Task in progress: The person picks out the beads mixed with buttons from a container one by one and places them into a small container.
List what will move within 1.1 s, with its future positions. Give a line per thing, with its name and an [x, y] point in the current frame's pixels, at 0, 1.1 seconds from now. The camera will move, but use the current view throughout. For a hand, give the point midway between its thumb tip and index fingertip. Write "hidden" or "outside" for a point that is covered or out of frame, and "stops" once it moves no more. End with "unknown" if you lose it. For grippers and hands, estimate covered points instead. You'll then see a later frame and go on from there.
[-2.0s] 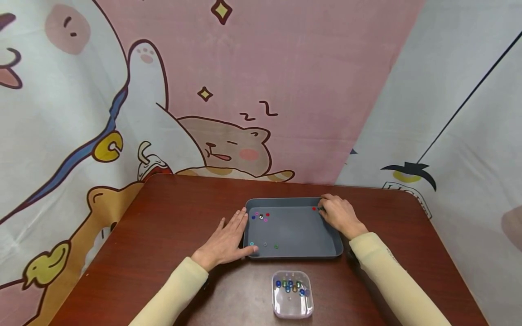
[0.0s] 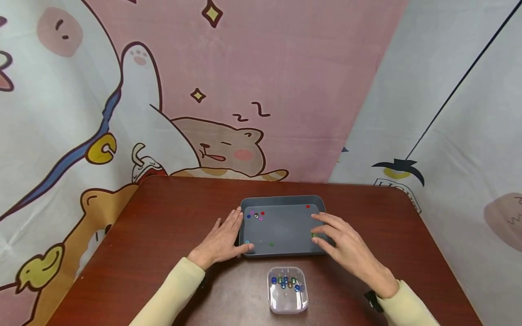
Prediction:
yellow-green glass bead: [313, 235] [289, 283]
right hand: [319, 241] [296, 288]

